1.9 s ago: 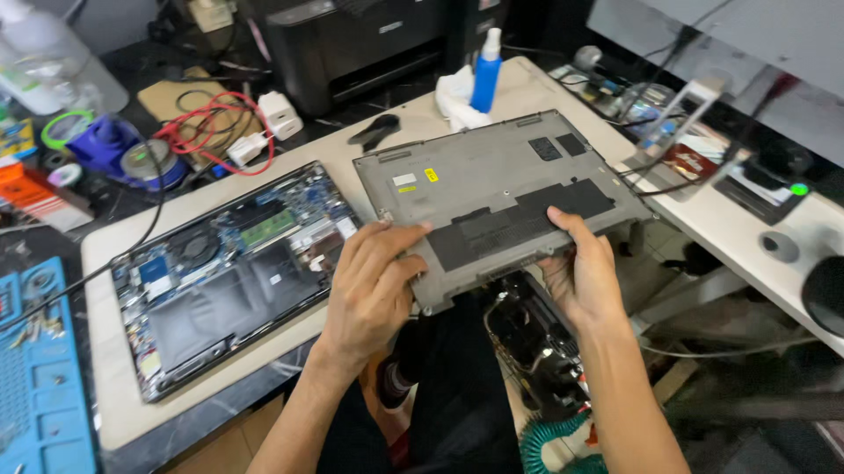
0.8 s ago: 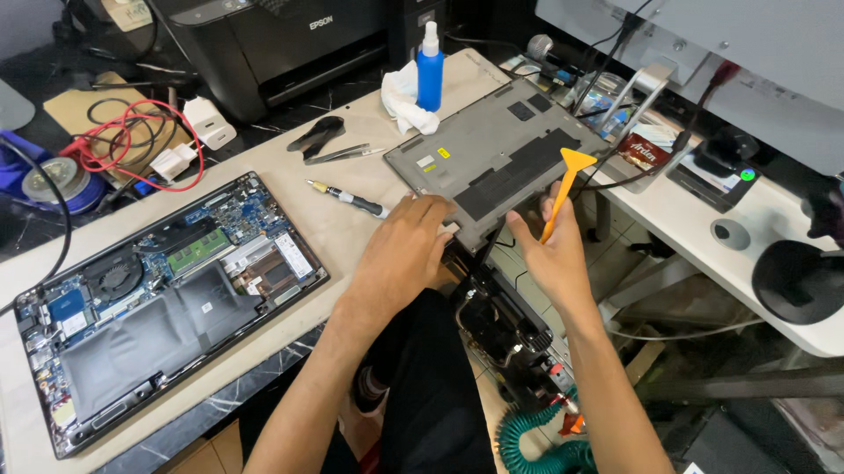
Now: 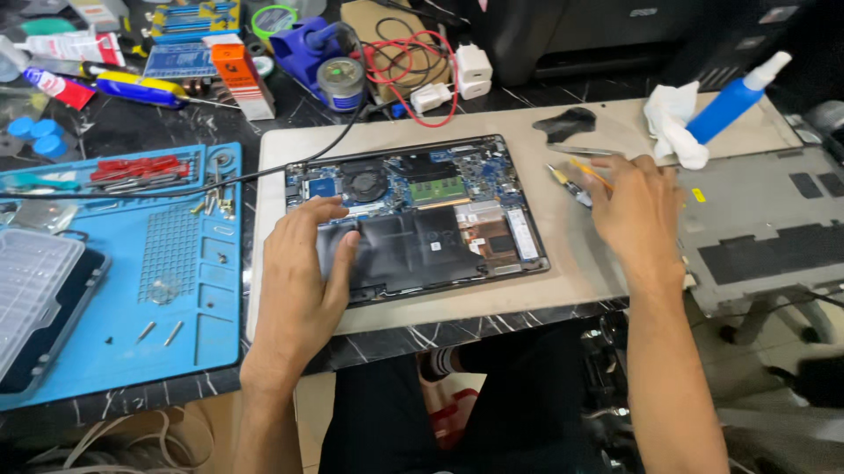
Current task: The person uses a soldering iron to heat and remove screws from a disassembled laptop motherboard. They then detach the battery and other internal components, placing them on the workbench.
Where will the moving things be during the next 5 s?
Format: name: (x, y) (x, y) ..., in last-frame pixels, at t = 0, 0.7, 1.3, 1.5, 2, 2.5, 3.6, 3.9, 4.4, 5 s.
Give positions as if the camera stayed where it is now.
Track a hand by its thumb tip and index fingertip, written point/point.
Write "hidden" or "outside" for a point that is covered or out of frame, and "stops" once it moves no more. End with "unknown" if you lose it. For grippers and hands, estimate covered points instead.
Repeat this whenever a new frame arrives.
orange plastic pry tool: (580, 169) (591, 186) stops
black and white precision screwdriver: (575, 191) (574, 200) (449, 228) (418, 182) (460, 146) (465, 167) (519, 178) (494, 164) (458, 154) (448, 146)
opened laptop with exposed motherboard: (414, 220) (414, 220) (414, 220) (414, 220) (412, 225) (403, 222) (402, 217) (410, 222) (416, 229) (426, 243)
left hand: (353, 236)/(347, 215) (516, 252)/(520, 233) (377, 221)/(380, 217) (335, 200)/(337, 192) (271, 174)/(282, 138) (256, 187)/(273, 148) (264, 187)/(272, 153) (277, 189)/(279, 153) (301, 181)/(297, 154) (309, 194)/(307, 160)
right hand: (589, 178)/(598, 170) (580, 215)/(588, 202) (448, 242)/(463, 228) (410, 193)/(429, 164) (448, 126)/(470, 112) (453, 164)/(455, 162) (536, 166)/(522, 171) (491, 127)/(473, 146) (440, 155)/(460, 165) (431, 165)/(465, 168)

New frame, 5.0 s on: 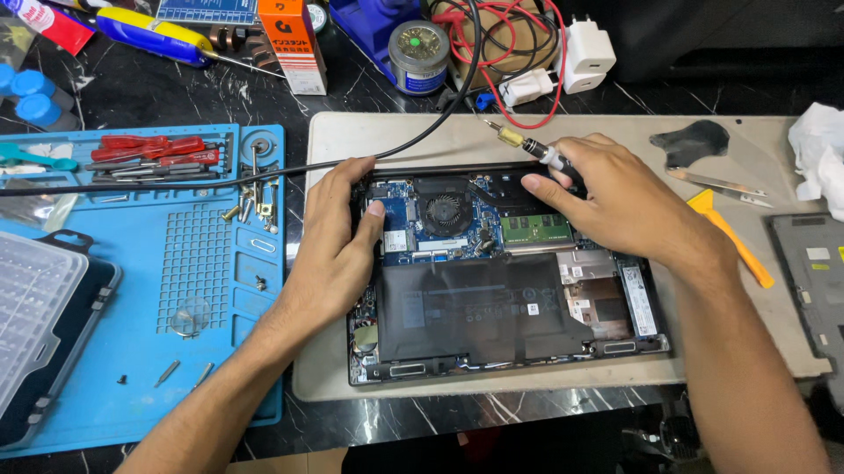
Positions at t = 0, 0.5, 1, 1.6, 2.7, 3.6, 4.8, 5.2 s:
black and white precision screwdriver: (547, 157) (565, 178) (571, 178) (588, 277) (723, 331) stops
opened laptop with exposed motherboard: (504, 274) (507, 290) (505, 291) (495, 282) stops
left hand: (375, 210)/(374, 162) (377, 220)/(385, 179) (375, 222)/(378, 179) (548, 353)/(548, 335) (430, 332)/(486, 281) (460, 320)/(443, 271) (463, 323)/(423, 255) (457, 326)/(406, 253)
right hand: (529, 183)/(572, 193) (546, 199)/(594, 214) (554, 198)/(593, 214) (569, 315)/(628, 307) (609, 315)/(607, 305) (506, 269)/(489, 245) (519, 282)/(511, 278) (522, 277)/(522, 262)

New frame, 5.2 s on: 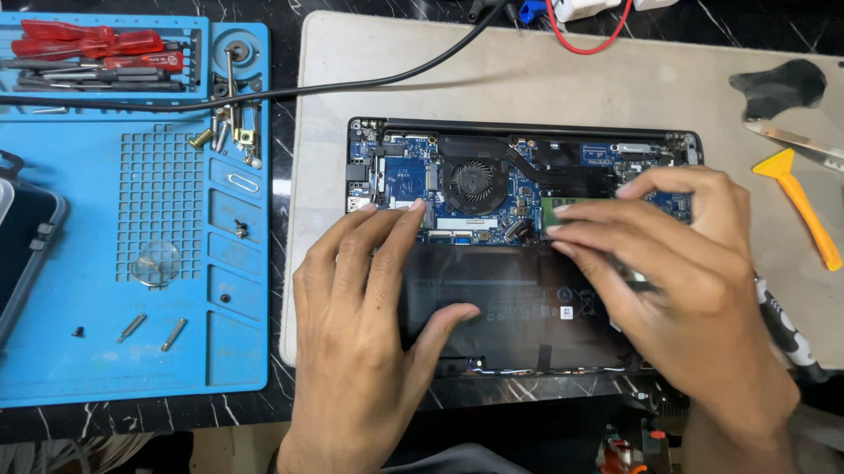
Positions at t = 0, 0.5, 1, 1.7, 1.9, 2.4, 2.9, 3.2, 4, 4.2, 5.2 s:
black and white precision screwdriver: (781, 327) (735, 280) (705, 331) outside (838, 399) (828, 409) (776, 401) (733, 383) (712, 379) (750, 420) (765, 435)
left hand: (477, 302)/(420, 209) (500, 322)/(479, 245) (610, 311)/(698, 293) (642, 386)/(643, 353) (639, 384)/(633, 339) (632, 382)/(633, 341) (634, 386)/(629, 341) (633, 387)/(630, 342) (651, 411)/(638, 345) (724, 434)/(741, 401) (739, 404)/(743, 415)
right hand: (558, 246)/(561, 228) (723, 284)/(748, 273) (676, 335)/(676, 293) (804, 368)/outside (799, 382)/outside (780, 390)/outside (676, 398)/(783, 381) (718, 398)/(685, 319) (734, 370)/(687, 330) (755, 377)/(682, 311) (767, 381)/(699, 299)

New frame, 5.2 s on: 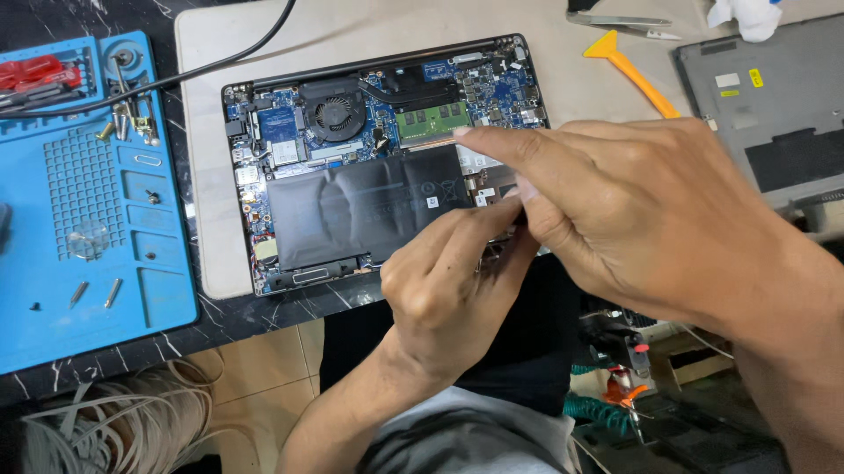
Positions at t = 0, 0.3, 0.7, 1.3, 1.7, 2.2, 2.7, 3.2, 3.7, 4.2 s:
black and white precision screwdriver: (522, 211) (532, 200) (534, 206) (519, 207) (516, 210) (533, 201) (529, 201) (589, 205) (613, 177) (594, 176)
left hand: (527, 207)/(519, 208) (532, 207)/(519, 145) (496, 224)/(553, 191) (533, 200)/(524, 138) (551, 194)/(544, 152) (561, 230)/(568, 210) (561, 223)/(516, 211) (506, 242)/(508, 181) (466, 211)/(451, 184) (424, 184)/(424, 184)
right hand: (537, 181)/(480, 135) (545, 167)/(489, 118) (557, 172)/(496, 128) (561, 162)/(488, 120) (541, 155)/(475, 120) (559, 141)/(494, 101) (552, 139)/(497, 100) (553, 216)/(550, 155) (661, 172)/(675, 155) (636, 176)/(652, 166)

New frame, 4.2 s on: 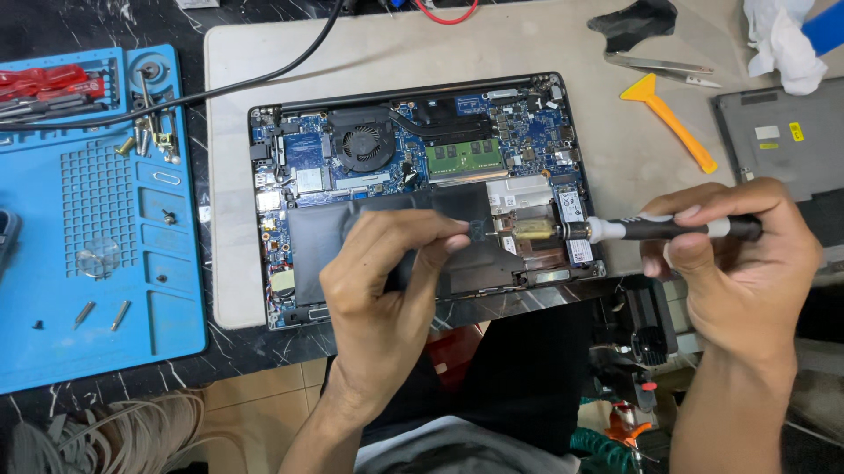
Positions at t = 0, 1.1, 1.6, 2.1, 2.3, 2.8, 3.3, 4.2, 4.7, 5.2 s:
black and white precision screwdriver: (630, 228) (394, 284) (460, 274) (460, 294) (434, 303) (394, 302) (385, 289) hidden hidden hidden
left hand: (459, 233)/(459, 233) (355, 319)/(301, 253) (348, 312)/(304, 250) (348, 314)/(308, 251) (349, 313)/(309, 250) (352, 320)/(348, 256) (389, 292)/(369, 313) (365, 308)/(370, 326) (386, 296)/(403, 305) (360, 311)/(369, 333)
right hand: (678, 235)/(693, 222) (395, 283)/(408, 289) (465, 252)/(472, 268) (461, 313)/(505, 336) (446, 340)/(455, 326) (370, 364)/(381, 280) (387, 272)/(342, 229) (361, 277)/(308, 219) (383, 256)/(356, 210) (397, 261)/(390, 228)

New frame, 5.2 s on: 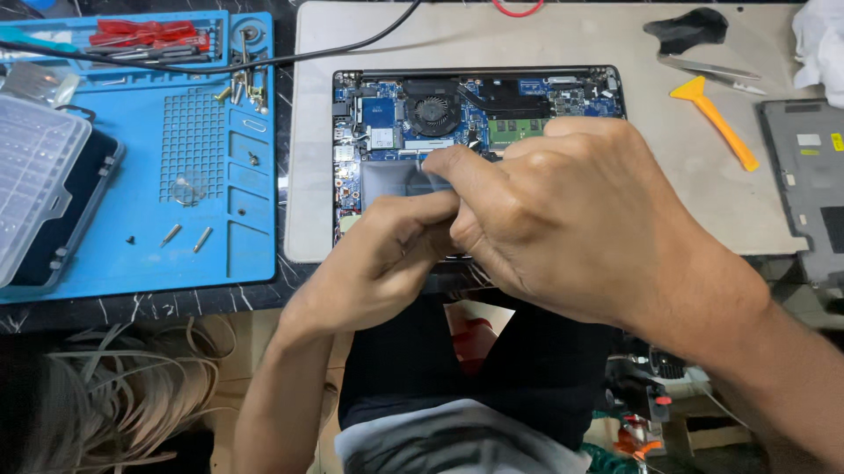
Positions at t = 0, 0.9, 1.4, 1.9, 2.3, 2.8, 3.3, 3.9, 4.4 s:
black and white precision screwdriver: hidden hidden hidden (468, 236) (505, 227) (576, 166) (536, 146) (465, 144) (461, 140)
left hand: (424, 246)/(436, 259) (501, 211)/(461, 225) (497, 245)/(478, 238) (482, 248)/(479, 254) (460, 257)/(473, 221) (433, 236)/(431, 197) (409, 192)/(405, 189) (367, 180)/(368, 169) (335, 184)/(355, 165)
right hand: (470, 195)/(464, 168) (464, 190)/(414, 122) (475, 179)/(432, 114) (488, 183)/(435, 122) (482, 242)/(478, 178) (571, 164)/(605, 137) (581, 128)/(609, 116) (514, 108)/(533, 131) (509, 103)/(527, 127)

